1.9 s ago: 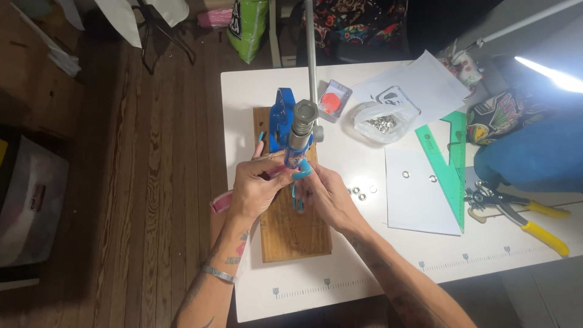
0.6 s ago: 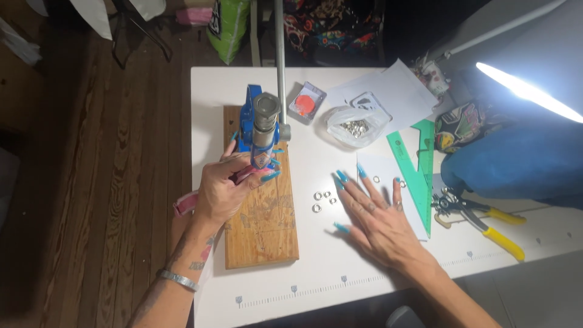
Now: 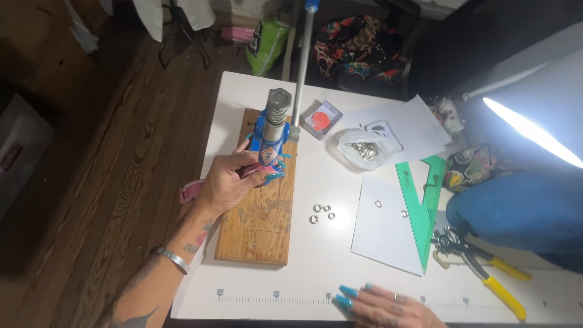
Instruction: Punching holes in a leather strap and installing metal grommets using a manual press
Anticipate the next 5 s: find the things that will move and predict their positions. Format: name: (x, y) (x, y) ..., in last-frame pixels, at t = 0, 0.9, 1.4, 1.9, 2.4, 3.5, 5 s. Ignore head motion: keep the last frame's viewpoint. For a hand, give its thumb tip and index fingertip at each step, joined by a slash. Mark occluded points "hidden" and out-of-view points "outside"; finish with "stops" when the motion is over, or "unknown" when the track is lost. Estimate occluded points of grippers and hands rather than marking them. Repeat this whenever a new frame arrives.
pink leather strap: (246, 171) (247, 171) (248, 173) (247, 172) (248, 171) (239, 171) (230, 171)
press lever with blue grip: (304, 53) (304, 53) (304, 53) (304, 53) (304, 53) (304, 53) outside
small metal washer ring: hidden (281, 167) (270, 165) (291, 186) (295, 185) hidden hidden
left hand: (271, 174)/(272, 167) (266, 170)/(263, 161) (264, 172)/(263, 161) (267, 170)/(263, 166) (268, 171)/(264, 167) (269, 170)/(262, 157) unknown
right hand: outside/(351, 305) (281, 180)/(289, 164) (275, 174)/(278, 162) (311, 188)/(300, 184) (305, 194)/(307, 179) (245, 164)/(248, 154) (257, 170)/(257, 163)

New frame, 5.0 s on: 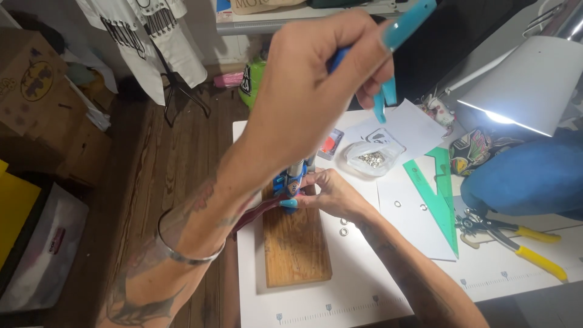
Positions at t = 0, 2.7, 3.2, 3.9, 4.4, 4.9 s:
pink leather strap: (264, 207) (267, 220) (267, 220) (267, 220) (268, 226) (270, 254)
press lever with blue grip: (337, 64) (365, 279) (352, 236) (317, 115) (304, 111) (304, 111)
left hand: (385, 36)/(379, 82) (220, 261)/(224, 261) unknown
right hand: (290, 202)/(288, 196) (279, 132)/(291, 149) (271, 124)/(281, 147) (327, 157)/(324, 152) (318, 227)/(319, 234) (323, 272)/(325, 272)

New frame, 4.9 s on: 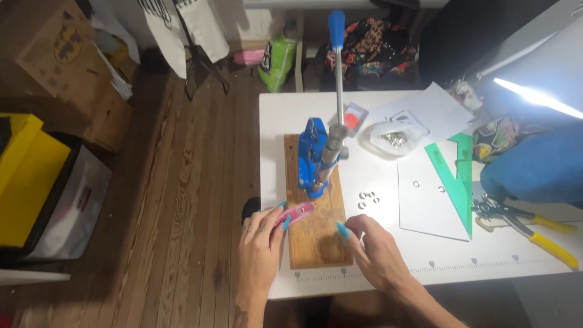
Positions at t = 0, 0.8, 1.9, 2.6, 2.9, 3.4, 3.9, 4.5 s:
pink leather strap: (293, 216) (341, 264) (355, 267) (347, 266) (353, 267) (364, 259) (330, 281) (311, 288)
left hand: (282, 226)/(282, 209) (343, 254)/(345, 248) (368, 233)/(376, 260) (341, 230)/(346, 253) (368, 250)/(367, 259) (360, 267)/(356, 261) (341, 260)/(327, 253) (331, 285)/(315, 277)
right hand: (346, 231)/(347, 233) (381, 235)/(375, 251) (385, 239)/(385, 257) (386, 236)/(378, 253) (384, 240)/(377, 253) (399, 258)/(403, 247) (429, 246)/(380, 245) (408, 263)/(402, 256)

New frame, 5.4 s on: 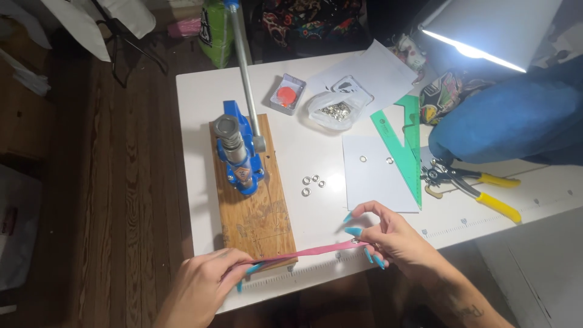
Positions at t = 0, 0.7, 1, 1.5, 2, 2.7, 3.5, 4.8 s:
pink leather strap: (291, 254) (276, 224) stops
handful of metal grommets: hidden hidden hidden hidden hidden hidden (337, 114) (334, 149)
left hand: (250, 267)/(249, 267) (290, 196)/(303, 184) (320, 127)/(324, 124) (321, 128)/(331, 130) (326, 134)/(336, 136) (322, 134)/(335, 136) (318, 137)/(333, 137) (308, 151)/(320, 134)
right hand: (354, 230)/(353, 219) (350, 111)/(337, 106) (353, 121)/(344, 113) (360, 119)/(355, 114) (354, 117)/(349, 109) (349, 115)/(343, 108) (347, 119)/(340, 113) (340, 156)/(336, 147)

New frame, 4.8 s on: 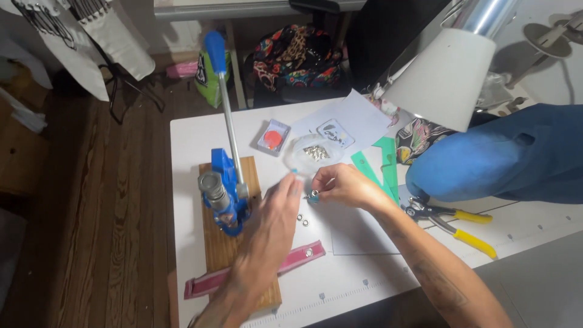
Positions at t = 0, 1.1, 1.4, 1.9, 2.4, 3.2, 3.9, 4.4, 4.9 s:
pink leather strap: (255, 271) (255, 271) (255, 271) (255, 271) (255, 271) (251, 279) (241, 283) stops
handful of metal grommets: (313, 194) (298, 198) (304, 205) stops
left hand: (286, 200)/(297, 184) outside/(210, 308) outside/(213, 313) outside/(215, 316) outside/(222, 297) (256, 287)/(242, 278) (199, 320)/(201, 320) outside (209, 315)/(197, 313)
right hand: (320, 200)/(316, 192) (310, 219)/(304, 188) (314, 231)/(311, 194) (309, 250)/(308, 207) (321, 267)/(316, 226) (302, 219)/(318, 206) (284, 242)/(294, 221) (267, 213)/(274, 236) (279, 203)/(279, 224)

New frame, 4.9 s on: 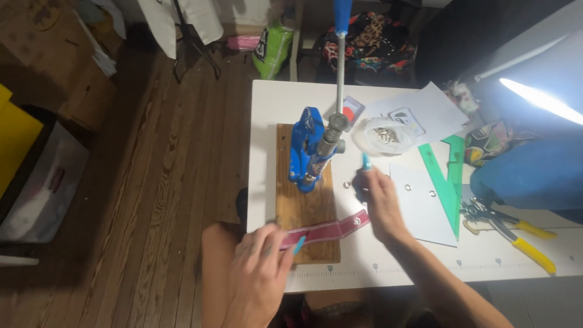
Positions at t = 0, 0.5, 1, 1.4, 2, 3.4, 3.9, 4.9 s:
pink leather strap: (308, 235) (309, 234) (304, 236) (313, 232) (301, 233) (300, 178) (300, 178) (288, 185)
left hand: (295, 245)/(286, 241) (327, 234)/(304, 228) (321, 235)/(304, 227) (332, 232)/(321, 230) (300, 238)/(297, 231) (296, 165)/(295, 179) (299, 167)/(298, 174) (322, 179)/(320, 168)
right hand: (365, 165)/(360, 186) (326, 164)/(322, 185) (335, 173)/(336, 190) (355, 238)/(354, 214) (330, 244)/(329, 237) (330, 164)/(326, 179) (329, 164)/(327, 178) (327, 173)/(327, 182)

